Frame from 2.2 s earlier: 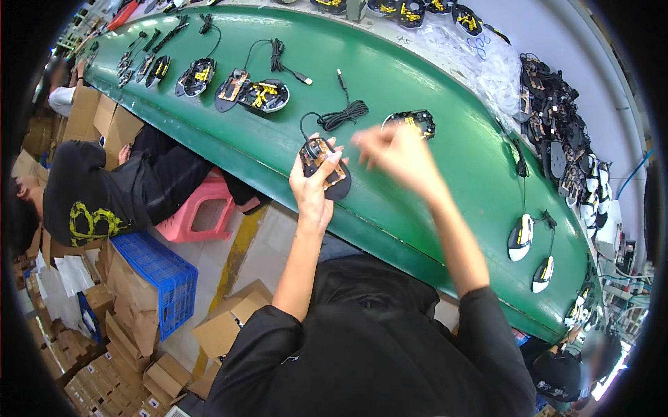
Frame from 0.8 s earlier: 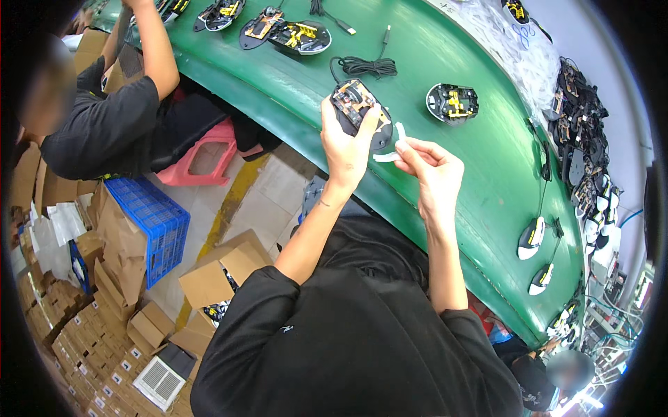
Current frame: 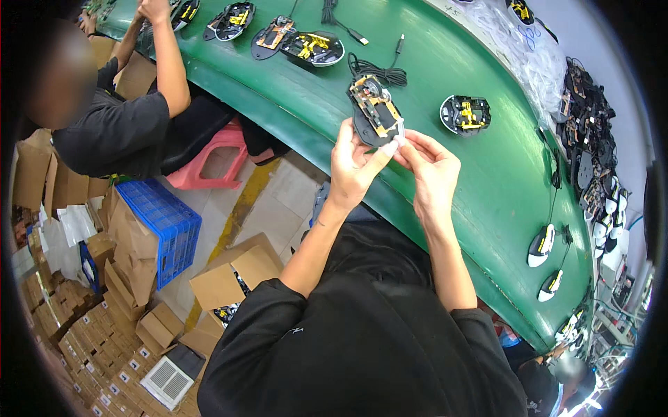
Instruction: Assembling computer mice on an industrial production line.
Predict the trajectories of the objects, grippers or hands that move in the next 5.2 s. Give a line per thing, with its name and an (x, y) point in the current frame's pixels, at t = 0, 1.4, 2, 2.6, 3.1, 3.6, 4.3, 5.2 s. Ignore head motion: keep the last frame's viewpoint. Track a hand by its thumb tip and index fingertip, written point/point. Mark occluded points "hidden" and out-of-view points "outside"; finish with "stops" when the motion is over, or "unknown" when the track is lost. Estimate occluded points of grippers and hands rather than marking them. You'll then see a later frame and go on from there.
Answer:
wired mouse base with circuit board: (375, 111) (398, 120) (375, 142) (389, 150) (413, 146) (407, 157) (430, 179) hidden
white and black mouse top shell: (466, 114) (466, 114) (466, 114) (479, 159) (443, 140) (428, 152) (439, 173) (543, 228)
translucent curved plastic strip: (398, 139) (402, 157) (377, 179) (391, 183) hidden hidden hidden hidden
wired mouse base with circuit board: (272, 36) (272, 36) (272, 36) (272, 36) (272, 36) (272, 36) (272, 36) (310, 45)
left hand: (387, 143)/(365, 105) (406, 159)/(370, 97) (396, 139)/(384, 118) (407, 146)/(400, 119) (402, 120)/(423, 104) (407, 130)/(424, 112) (412, 168)/(429, 141) (306, 57)/(296, 38)
right hand: (401, 139)/(404, 129) (412, 147)/(411, 148) (445, 139)/(453, 110) (465, 165)/(488, 147) (416, 152)/(430, 115) (417, 187)/(432, 160) (436, 203)/(463, 177) (542, 246)/(551, 253)

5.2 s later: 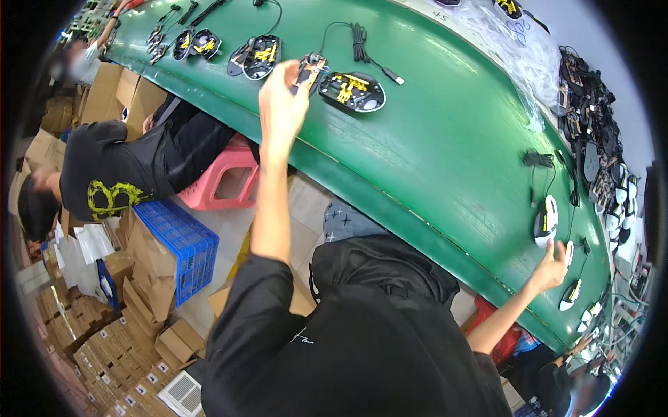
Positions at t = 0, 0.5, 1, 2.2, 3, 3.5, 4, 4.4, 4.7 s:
wired mouse base with circuit board: (309, 73) (328, 76) (358, 137) (376, 153) (370, 155) (363, 151) (361, 151) (356, 147) (353, 146)
white and black mouse top shell: (352, 92) (411, 96) (425, 109) (448, 144) (480, 167) stops
left hand: (307, 81)/(295, 63) (343, 79)/(333, 74) (360, 121)/(365, 99) (388, 147)/(382, 120) (375, 150)/(375, 135) (367, 148)/(369, 134) (366, 146)/(369, 129) (361, 142)/(365, 123) (357, 140)/(359, 122)
right hand: (552, 241)/(562, 247) (407, 109)/(415, 86) (389, 133)/(391, 125) (441, 156)/(454, 127) (503, 83)/(503, 74) (541, 255)/(559, 227) (546, 260)/(562, 231) (544, 252)/(561, 228) (544, 250)/(565, 230)

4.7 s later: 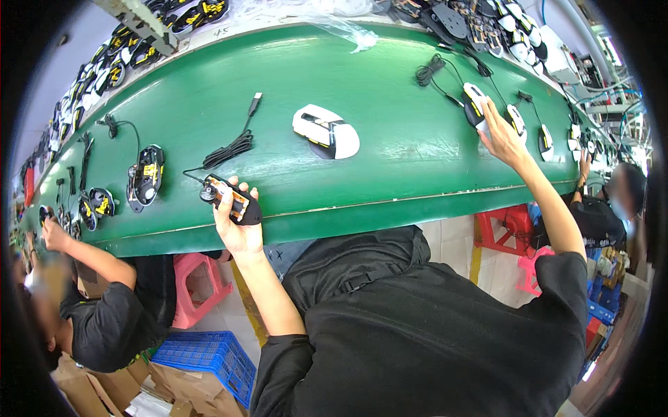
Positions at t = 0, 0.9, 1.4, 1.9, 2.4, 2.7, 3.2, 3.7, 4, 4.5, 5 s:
white and black mouse top shell: (476, 106) (489, 111) (497, 115) stops
wired mouse base with circuit board: (231, 200) (246, 192) (238, 184) (241, 180) (254, 176) (263, 170) (271, 182) (273, 182) (277, 181) (266, 181) (280, 190)
white and black mouse top shell: (326, 131) (326, 131) (326, 131) (326, 131) (326, 131) (326, 131) (326, 131) (364, 117) (359, 129) (255, 179) (261, 184)
translucent curved plastic strip: hidden hidden (256, 150) (281, 192) (289, 183) (294, 185) (293, 208) (299, 205) (299, 208) hidden hidden
left hand: (225, 196)/(218, 180) (240, 197)/(234, 173) (235, 194)/(216, 173) (267, 197)/(223, 172) (276, 194)/(235, 171) (280, 189)/(245, 166) (276, 199)/(232, 167) (278, 176)/(250, 147) (272, 174)/(256, 147) (262, 168)/(270, 147) (240, 191)/(247, 162)
right hand: (482, 132)/(486, 100) (279, 13)/(280, 12) (288, 143)/(258, 149) (295, 201)/(279, 184) (291, 174)/(288, 158) (296, 176)/(293, 173) (297, 189)/(298, 192) (362, 133)/(361, 100) (360, 141)/(354, 117) (278, 191)/(260, 159) (299, 200)/(293, 161)

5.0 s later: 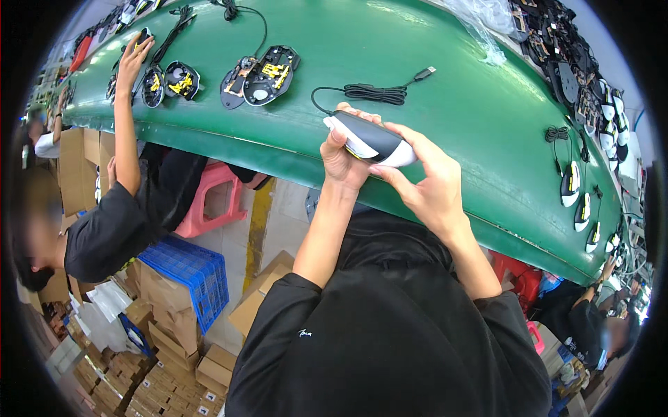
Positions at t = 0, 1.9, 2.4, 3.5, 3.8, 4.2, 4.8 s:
white and black mouse top shell: (371, 140) (534, 200) stops
wired mouse base with circuit board: (236, 82) (296, 136) (304, 129) (303, 119) (311, 111) (309, 123) (324, 127)
translucent curved plastic strip: hidden hidden hidden hidden (370, 122) (364, 129) (365, 144)
left hand: (324, 132)/(342, 108) (324, 132)/(311, 104) (331, 124)/(314, 100) (324, 104)/(315, 87) (326, 111)/(313, 84) (352, 137)/(293, 96) (354, 145)/(298, 96)
right hand: (379, 170)/(393, 131) (344, 121)/(337, 105) (334, 127)/(333, 126) outside (372, 124)/(373, 102) (362, 135)/(366, 112) (367, 131)/(366, 127)

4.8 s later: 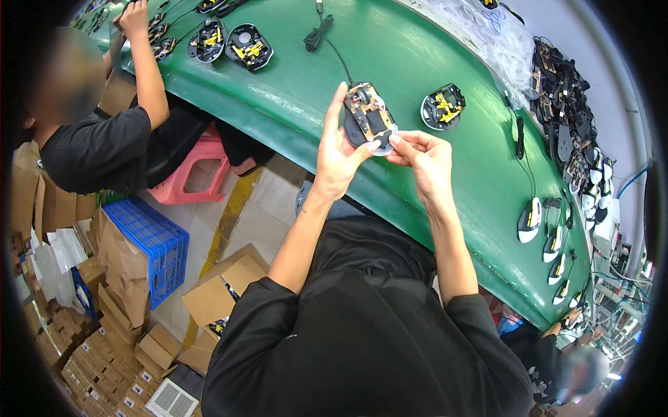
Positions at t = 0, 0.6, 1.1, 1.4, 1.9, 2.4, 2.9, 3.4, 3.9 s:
wired mouse base with circuit board: (369, 118) (352, 137) (363, 148) (378, 149) (376, 138) (378, 160) hidden hidden hidden
white and black mouse top shell: (443, 106) (443, 106) (457, 138) (457, 136) (385, 130) (400, 149) (502, 182) (512, 215) (512, 215)
translucent curved plastic strip: (388, 148) (361, 171) (370, 181) (384, 180) hidden hidden hidden hidden hidden
white and black mouse top shell: (249, 47) (249, 47) (249, 47) (249, 47) (249, 47) (249, 47) (249, 47) (249, 47) (301, 70)
mouse top shell with yellow inserts: (211, 40) (211, 40) (211, 40) (211, 40) (211, 40) (211, 40) (211, 40) (211, 40) (244, 41)
left hand: (381, 144)/(343, 87) (368, 123)/(357, 105) (377, 141)/(369, 117) (386, 133)/(388, 116) (377, 115)/(391, 109) (364, 143)/(373, 122) (326, 97)/(327, 93) (237, 59)/(222, 57) (261, 53)/(250, 46)
right hand: (392, 138)/(389, 134) (389, 155)/(394, 137) (464, 153)/(478, 145) (442, 141)/(466, 120) (371, 152)/(384, 112) (391, 179)/(409, 149) (510, 194)/(507, 185) (355, 106)/(371, 75) (311, 101)/(326, 66)

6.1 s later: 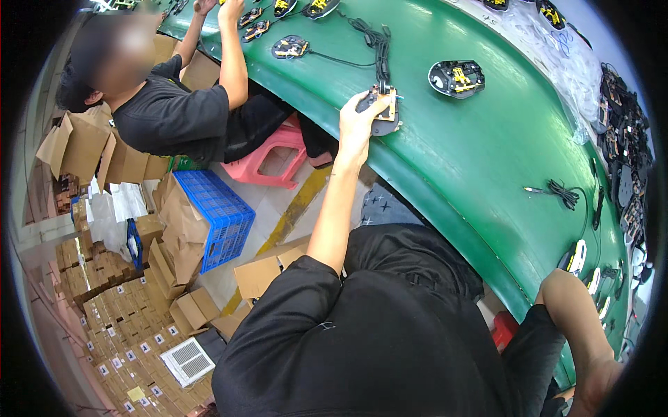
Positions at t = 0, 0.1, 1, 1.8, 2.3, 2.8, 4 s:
wired mouse base with circuit board: (383, 109) (369, 111) (402, 115) (403, 132) (413, 137) (414, 136) (428, 144)
left hand: (393, 95)/(391, 94) (387, 92)/(391, 91) (409, 105)/(402, 88) (420, 134)/(397, 120) (422, 126)/(411, 112) (418, 130)/(409, 108) (443, 144)/(422, 106)
right hand: (594, 359)/(601, 351) (591, 318)/(602, 300) (412, 123)/(418, 118) (410, 110)/(407, 104) (529, 39)/(530, 39) (518, 67)/(519, 56) (441, 170)/(445, 170)

